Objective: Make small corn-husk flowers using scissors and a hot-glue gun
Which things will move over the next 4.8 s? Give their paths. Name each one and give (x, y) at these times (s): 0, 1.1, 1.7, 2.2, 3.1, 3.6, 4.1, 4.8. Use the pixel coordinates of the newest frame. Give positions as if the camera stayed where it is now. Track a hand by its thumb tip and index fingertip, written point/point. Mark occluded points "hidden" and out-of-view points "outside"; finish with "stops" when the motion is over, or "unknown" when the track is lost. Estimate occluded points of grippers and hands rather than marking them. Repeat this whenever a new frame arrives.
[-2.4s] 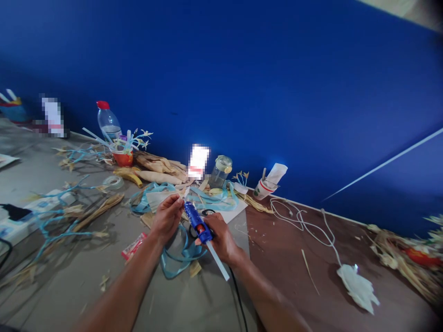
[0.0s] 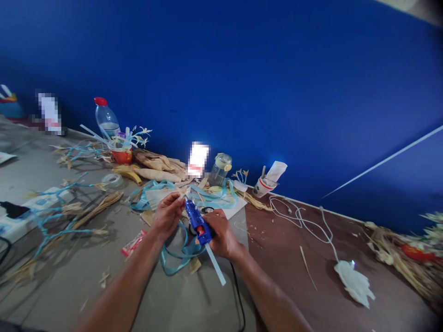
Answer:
blue hot-glue gun: (197, 222) (201, 223) (212, 227) (222, 235) stops
small corn-husk flower: (186, 193) (185, 192) (186, 195) (193, 200) (194, 201) (194, 200) (198, 202) (202, 205)
left hand: (184, 199)/(180, 196) (183, 198)/(179, 195) (184, 199)/(181, 198) (191, 205)/(189, 205) (194, 203)/(192, 202) (194, 202)/(191, 202) (198, 206)/(195, 204) (200, 210)/(198, 209)
right hand: (196, 237)/(198, 225) (197, 240)/(203, 230) (220, 235)/(216, 223) (216, 211)/(211, 208) (195, 209)/(194, 203) (195, 212)/(191, 204) (211, 199)/(208, 198) (208, 199)/(207, 205)

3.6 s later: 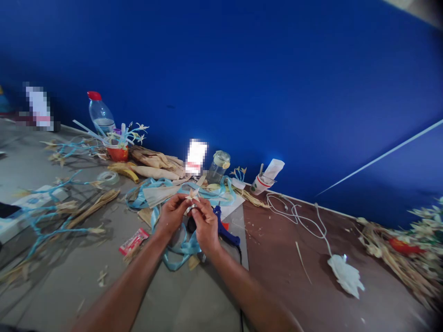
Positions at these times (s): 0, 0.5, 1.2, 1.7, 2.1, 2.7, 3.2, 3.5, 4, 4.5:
small corn-husk flower: (192, 198) (196, 200) (201, 203) stops
left hand: (193, 200)/(189, 200) (197, 203)/(193, 202) stops
right hand: (193, 210)/(189, 202) (210, 197)/(207, 196) (207, 197)/(206, 203) (204, 200)/(204, 199) (195, 205)/(199, 204) (198, 205)/(199, 199) (204, 199)/(202, 202) (204, 201)/(204, 204) (205, 201)/(207, 204) (209, 199)/(210, 202)

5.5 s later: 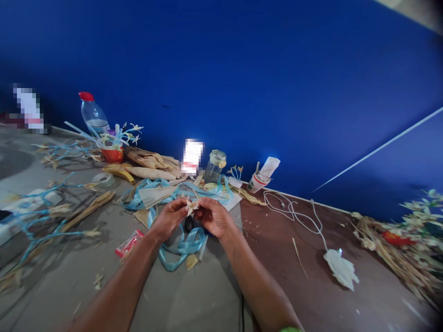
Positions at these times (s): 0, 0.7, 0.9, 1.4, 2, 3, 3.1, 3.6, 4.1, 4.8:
right hand: (199, 202)/(201, 205) (209, 190)/(201, 198) (202, 196)/(196, 200) (189, 208)/(193, 202) (188, 208)/(193, 204) (197, 206)/(195, 197) (203, 201)/(197, 198) (208, 194)/(201, 197) (200, 199)/(199, 201) (201, 198)/(201, 204)

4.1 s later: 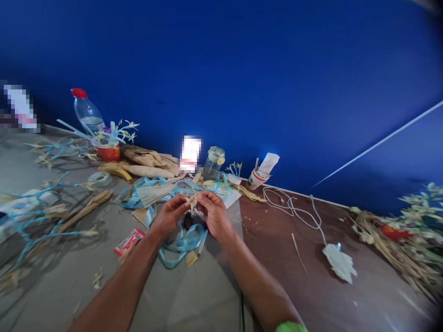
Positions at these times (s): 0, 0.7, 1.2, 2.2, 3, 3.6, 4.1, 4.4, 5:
small corn-husk flower: (192, 201) (192, 202) (191, 201) (180, 194) (181, 195) (179, 193) (169, 188) (174, 188) (178, 191)
black-handled scissors: (188, 219) (188, 219) (188, 219) (188, 219) (188, 207) (184, 205) (192, 198) (197, 193) (194, 198)
left hand: (191, 204)/(190, 205) (191, 205)/(191, 205) (188, 204)/(189, 203) (181, 198)/(177, 196) (181, 200)/(181, 200) (180, 198)/(179, 199) (172, 194)/(169, 195) (174, 194)/(170, 193) (180, 196)/(176, 194)
right hand: (198, 196)/(197, 199) (199, 196)/(199, 201) (199, 197)/(200, 201) (209, 211)/(205, 210) (207, 194)/(202, 190) (182, 207)/(181, 196) unknown

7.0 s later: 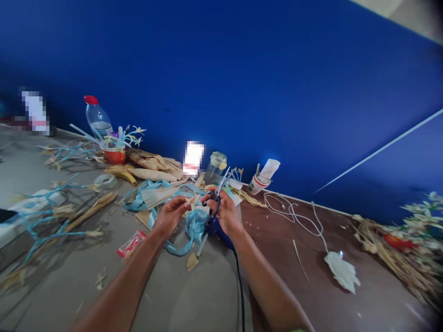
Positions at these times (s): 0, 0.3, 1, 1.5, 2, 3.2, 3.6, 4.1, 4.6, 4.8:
small corn-husk flower: (192, 200) (192, 200) (192, 199) (191, 200) (194, 204) (197, 205) (197, 205) (197, 204) (216, 194) (217, 193)
black-handled scissors: (217, 195) (209, 194) (204, 197) (200, 198) (200, 200) (207, 214) stops
left hand: (190, 204)/(189, 203) (191, 205)/(190, 204) (189, 203)/(187, 204) (189, 204)/(188, 202) (192, 205)/(192, 203) (195, 206)/(193, 206) (195, 206)/(193, 206) (191, 203)/(191, 196) (175, 195)/(170, 187) (161, 191)/(151, 185)
right hand: (208, 201)/(209, 191) (198, 204)/(203, 190) (203, 207)/(205, 196) (201, 208)/(201, 201) (200, 211)/(200, 208) (200, 202)/(202, 206) (201, 206)/(202, 208) (201, 205)/(203, 207) (215, 194)/(213, 198) (218, 193)/(216, 197)

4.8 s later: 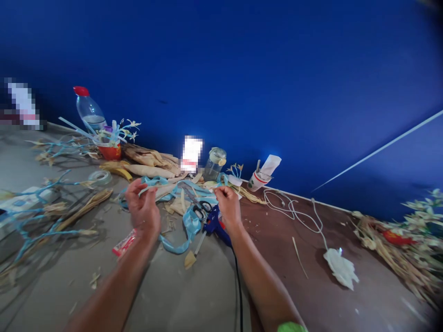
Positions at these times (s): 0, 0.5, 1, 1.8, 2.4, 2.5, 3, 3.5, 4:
small corn-husk flower: (215, 190) (198, 197) (192, 201) stops
left hand: (156, 189)/(145, 183) (193, 202)/(196, 200) (189, 202)/(193, 201) (186, 200)/(189, 200) (189, 201)/(192, 202) stops
right hand: (216, 189)/(214, 193) (203, 199)/(199, 201) (197, 202)/(191, 202) (198, 202)/(193, 204) (196, 203)/(193, 206) (197, 203)/(194, 207) (198, 204)/(196, 209) (198, 203)/(195, 207) (197, 204)/(193, 207)

